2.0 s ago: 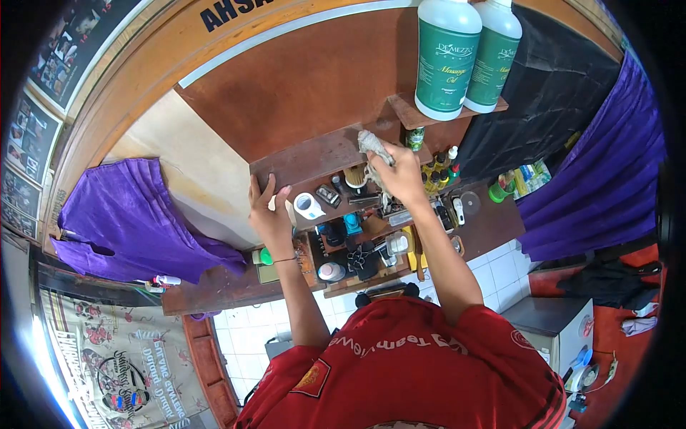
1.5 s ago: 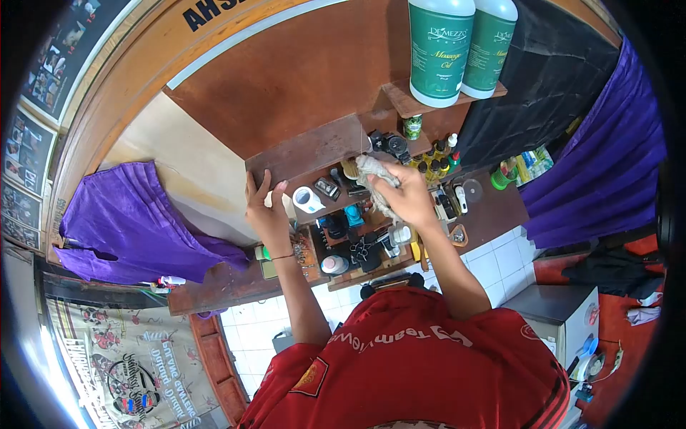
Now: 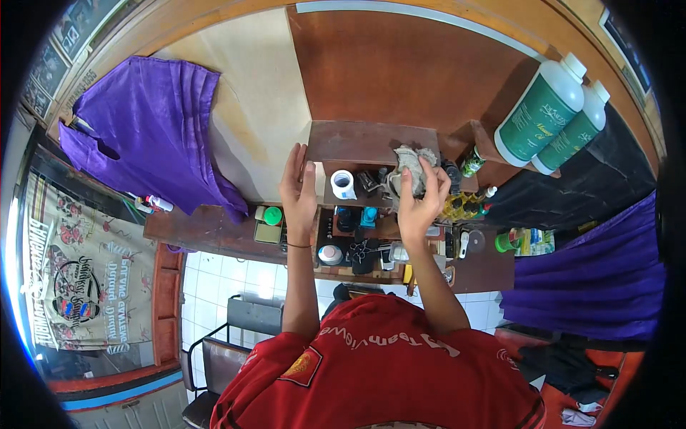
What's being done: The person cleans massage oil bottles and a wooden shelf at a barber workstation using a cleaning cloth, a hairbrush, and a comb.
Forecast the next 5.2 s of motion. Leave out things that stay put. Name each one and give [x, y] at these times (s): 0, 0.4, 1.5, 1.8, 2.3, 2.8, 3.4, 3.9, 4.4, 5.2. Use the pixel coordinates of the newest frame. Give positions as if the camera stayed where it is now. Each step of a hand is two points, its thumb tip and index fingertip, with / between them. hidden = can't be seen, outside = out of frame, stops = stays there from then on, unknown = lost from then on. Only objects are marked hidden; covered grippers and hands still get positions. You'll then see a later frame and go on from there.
grey cleaning cloth: [411, 169] [349, 166] [307, 130] [311, 178] [359, 140] [383, 138] [420, 133] [341, 122] [427, 140] [430, 143]
left hand: [311, 163]/[300, 145] [306, 164]/[306, 148] [306, 132]/[308, 130] [306, 168]/[306, 159] [390, 148]/[393, 133] [404, 151]/[404, 135] [446, 154]/[448, 139] [344, 129]/[340, 125] [442, 167]/[453, 157] [454, 171]/[462, 160]
right hand: [405, 173]/[421, 160] [346, 179]/[362, 156] [379, 164]/[395, 139] [376, 165]/[397, 141] [458, 180]/[450, 160] [501, 191]/[484, 171] [501, 196]/[479, 176] [508, 206]/[487, 187] [516, 209]/[496, 194] [496, 204]/[481, 186]

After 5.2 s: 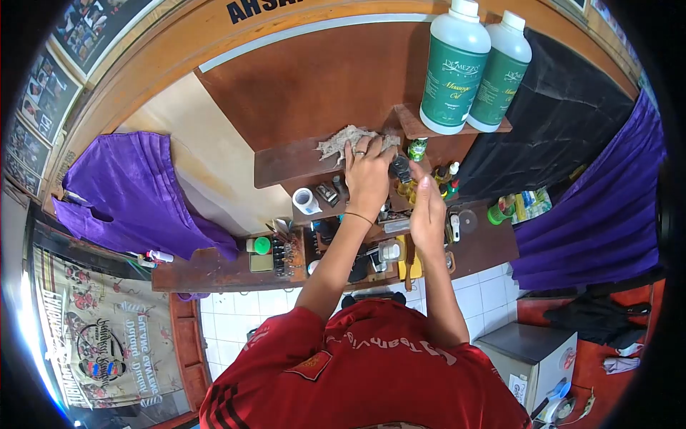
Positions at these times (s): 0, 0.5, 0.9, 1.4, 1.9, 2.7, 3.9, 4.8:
grey cleaning cloth: [354, 142] [264, 170] [246, 161] [310, 201] [289, 184] [334, 189] [371, 148] [334, 176]
left hand: [386, 159]/[391, 147] [274, 191]/[276, 171] [244, 172]/[258, 160] [283, 210]/[296, 197] [266, 177]/[272, 162] [306, 189]/[320, 175] [339, 159]/[353, 147] [310, 165]/[321, 151]
right hand: [427, 178]/[413, 166] [417, 178]/[404, 168] [422, 182]/[406, 173] [357, 196]/[341, 198] [316, 163]/[305, 161] [369, 173]/[351, 167] [388, 139]/[371, 134] [372, 148]/[359, 138]

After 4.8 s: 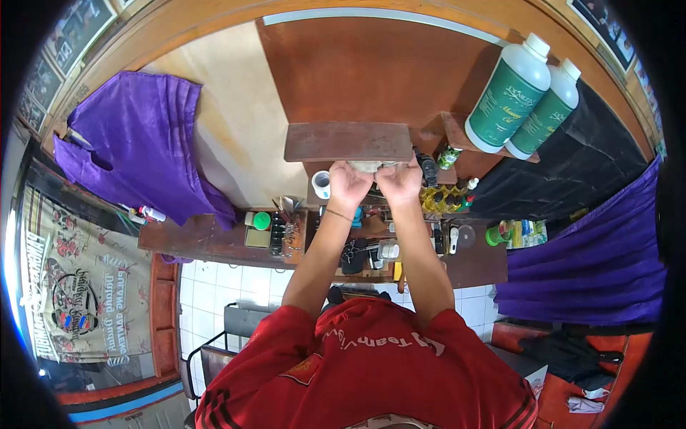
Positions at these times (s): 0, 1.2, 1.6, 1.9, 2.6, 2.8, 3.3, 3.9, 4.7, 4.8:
grey cleaning cloth: [368, 166] [322, 184] [309, 179] [294, 168] [306, 129] [328, 129] [405, 143] [329, 215] [408, 261] [407, 273]
left hand: [346, 150]/[360, 138] [285, 177]/[293, 161] [277, 168]/[287, 150] [267, 156]/[277, 141] [308, 138]/[306, 126] [334, 140]/[336, 129] [400, 164]/[403, 151] [310, 210]/[316, 214] [405, 262]/[410, 257] [400, 271]/[404, 267]
right hand: [410, 147]/[400, 134] [360, 176]/[341, 162] [344, 173]/[327, 160] [333, 163]/[320, 148] [412, 145]/[417, 131] [445, 164]/[445, 154] [480, 190]/[478, 181] [430, 207]/[430, 194] [412, 268]/[409, 255] [415, 274]/[411, 264]

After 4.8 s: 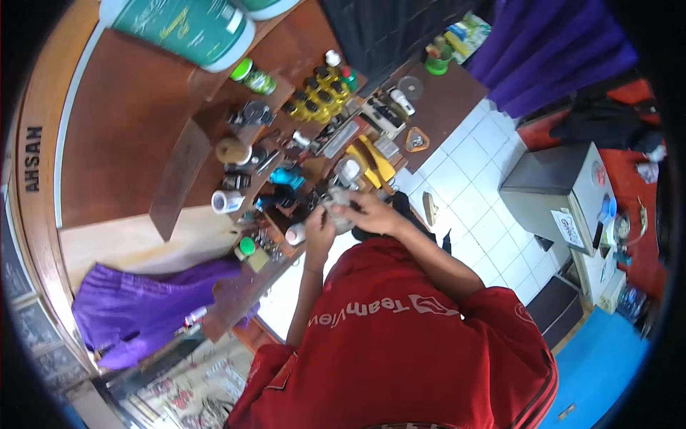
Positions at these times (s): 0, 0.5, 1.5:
grey cleaning cloth: [339, 208] [359, 174] [370, 177]
left hand: [332, 211]/[335, 202] [344, 241]/[332, 227] [315, 240]/[308, 235]
right hand: [338, 209]/[334, 197] [367, 149]/[349, 154] [377, 162]/[361, 164]

